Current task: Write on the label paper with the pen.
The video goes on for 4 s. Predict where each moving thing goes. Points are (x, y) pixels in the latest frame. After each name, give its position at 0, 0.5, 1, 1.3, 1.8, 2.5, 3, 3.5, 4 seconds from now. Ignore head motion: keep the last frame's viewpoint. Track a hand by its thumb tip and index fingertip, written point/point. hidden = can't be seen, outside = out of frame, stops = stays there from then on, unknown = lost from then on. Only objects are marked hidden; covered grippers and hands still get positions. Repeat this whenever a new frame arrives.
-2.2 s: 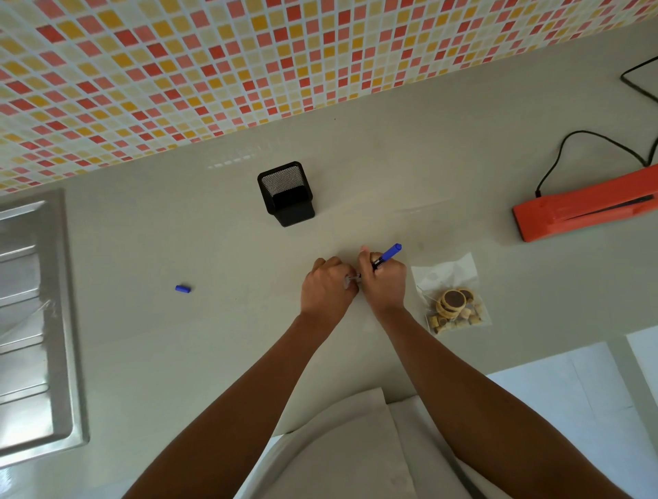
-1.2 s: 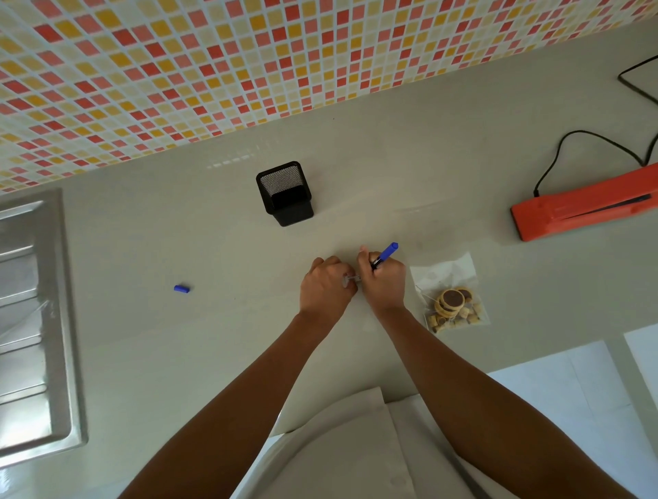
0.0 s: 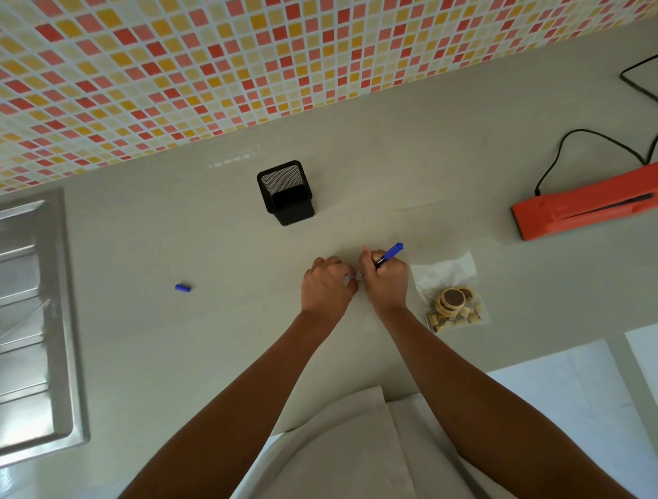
blue marker pen: (382, 259) (386, 257) (387, 258) (387, 259) (398, 263) (385, 260) (362, 253) (362, 248) (379, 238)
small blue pen cap: (183, 287) (183, 287) (183, 287) (183, 287) (183, 287) (183, 287) (185, 284) (253, 250) (315, 254)
left hand: (348, 280)/(350, 282) (348, 279)/(351, 279) (348, 280)/(351, 278) (349, 280)/(352, 277) (350, 279)/(353, 278) (279, 277)/(275, 260) (177, 299)/(186, 284) (252, 258)/(253, 242) (309, 246)/(317, 246)
right hand: (366, 252)/(373, 277) (370, 248)/(373, 276) (370, 248)/(373, 274) (371, 247)/(376, 276) (380, 244)/(373, 270) (360, 246)/(354, 264) (333, 245)/(330, 266) (328, 234)/(322, 257) (361, 213)/(328, 245)

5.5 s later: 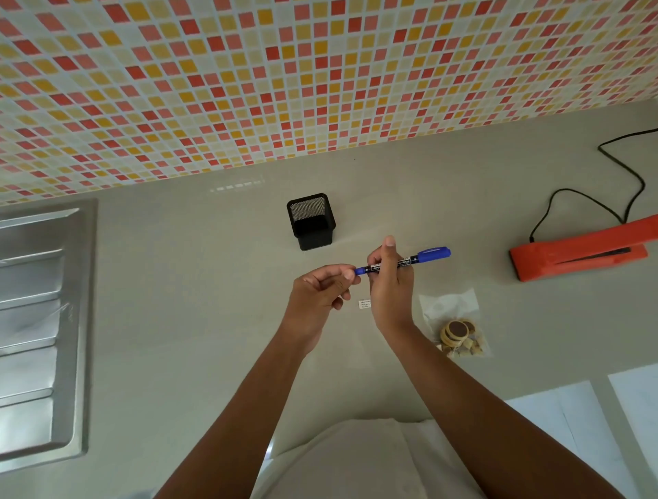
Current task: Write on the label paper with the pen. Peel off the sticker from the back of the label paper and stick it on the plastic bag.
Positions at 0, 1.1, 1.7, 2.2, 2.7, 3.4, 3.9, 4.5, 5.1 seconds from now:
blue marker pen: (405, 262) (302, 208) (302, 231) (310, 231) stops
small blue pen cap: (360, 271) (267, 205) (289, 227) (294, 228) stops
small white label sticker: (365, 303) (365, 303) (365, 303) (371, 303) (368, 306) (365, 292) (365, 272) (368, 270) (375, 260)
left hand: (349, 275)/(355, 272) (279, 203)/(280, 205) (297, 225)/(295, 228) (342, 263)/(338, 256) (363, 312)/(365, 302) (363, 297)/(359, 296) (361, 277)/(369, 279) (368, 271)/(369, 276) (370, 257)/(368, 262)
right hand: (387, 240)/(368, 268) (380, 247)/(374, 260) (374, 286)/(370, 282) (390, 309)/(378, 293) (385, 309)/(376, 293) (374, 302)/(372, 299) (381, 269)/(377, 267) (385, 263)/(380, 269) (384, 261)/(378, 263)

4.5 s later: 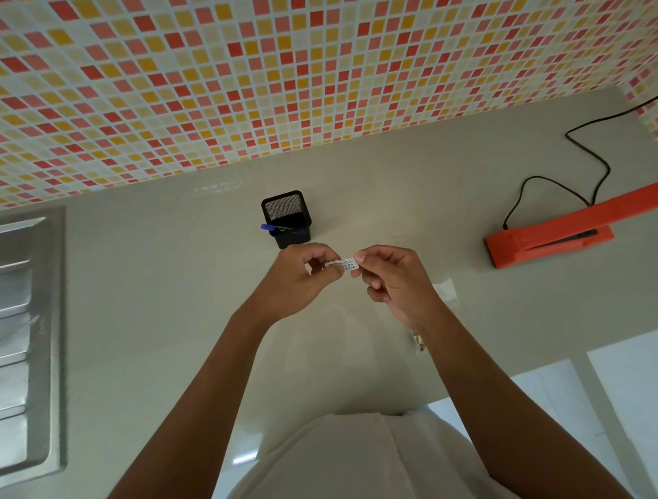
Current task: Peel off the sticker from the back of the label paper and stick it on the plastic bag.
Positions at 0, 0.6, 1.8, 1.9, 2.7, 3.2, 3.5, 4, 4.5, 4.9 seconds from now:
small white label sticker: (344, 264) (349, 254) (350, 247) (352, 247) (361, 250) (361, 253) (359, 254) (362, 249) stops
left hand: (342, 265)/(343, 270) (342, 251)/(341, 256) (347, 250)/(347, 251) (348, 248)/(348, 250) (352, 253)/(363, 245) (354, 256)/(363, 250) (352, 252)/(361, 254) (351, 249)/(360, 250) (347, 245)/(359, 250) (344, 244)/(358, 252)
right hand: (358, 256)/(353, 262) (357, 254)/(350, 257) (355, 266)/(352, 256) (354, 264)/(352, 255) (364, 253)/(362, 251) (364, 258)/(364, 256) (364, 257)/(363, 256) (363, 255)/(361, 250) stops

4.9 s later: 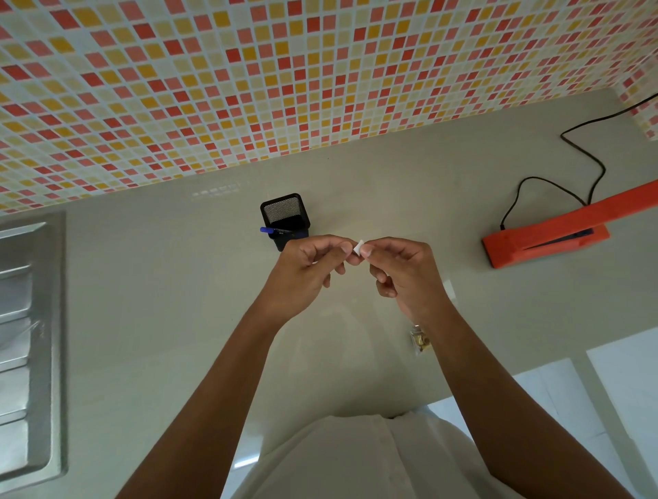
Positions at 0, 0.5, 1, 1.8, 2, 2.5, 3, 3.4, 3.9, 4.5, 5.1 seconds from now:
left hand: (343, 246)/(356, 254) (346, 247)/(355, 253) (349, 247)/(354, 249) (345, 243)/(351, 245) (346, 242)/(351, 246) (347, 242)/(349, 243) (346, 242)/(350, 244) (344, 242)/(350, 243) (344, 242)/(350, 243) (345, 245)/(352, 240) (349, 252)/(360, 235)
right hand: (362, 249)/(359, 248) (364, 247)/(359, 247) (362, 246)/(356, 241) (360, 247)/(354, 234) (360, 247)/(354, 234) (363, 247)/(354, 238) (361, 246)/(351, 237) (363, 246)/(351, 236) (360, 245)/(350, 237) (362, 245)/(352, 240) (365, 244)/(356, 241)

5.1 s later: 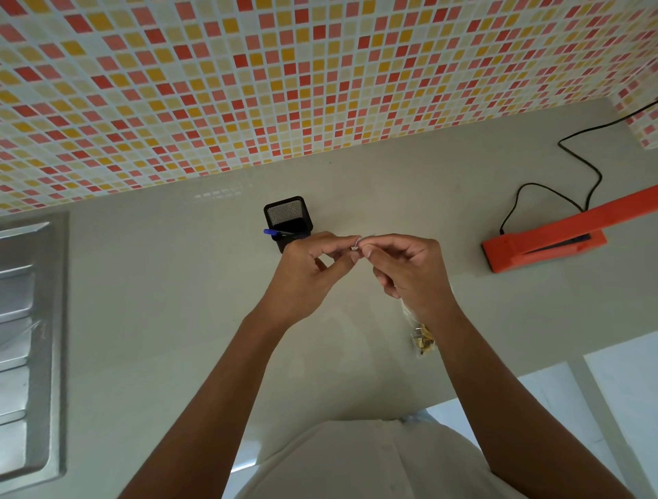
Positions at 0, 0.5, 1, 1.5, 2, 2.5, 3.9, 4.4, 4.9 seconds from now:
small white label sticker: (356, 247) (368, 246) (447, 282) (465, 289) (422, 261) (406, 251) (341, 277) (370, 279) (395, 286)
white label backing paper: hidden hidden hidden hidden hidden (402, 246) (381, 236) (356, 187) (356, 187)
left hand: (353, 254)/(364, 237) (360, 254)/(367, 254) (422, 277)/(441, 277) (443, 288)/(459, 283) (417, 263)/(426, 266) (402, 251)/(407, 260) (338, 276)/(339, 283) (362, 284)/(371, 280) (399, 288)/(392, 283)
right hand: (368, 246)/(360, 242) (376, 249)/(377, 250) (438, 271)/(439, 282) (457, 277)/(456, 290) (427, 256)/(441, 262) (413, 252)/(405, 248) (364, 285)/(358, 286) (373, 278)/(366, 279) (397, 291)/(394, 291)

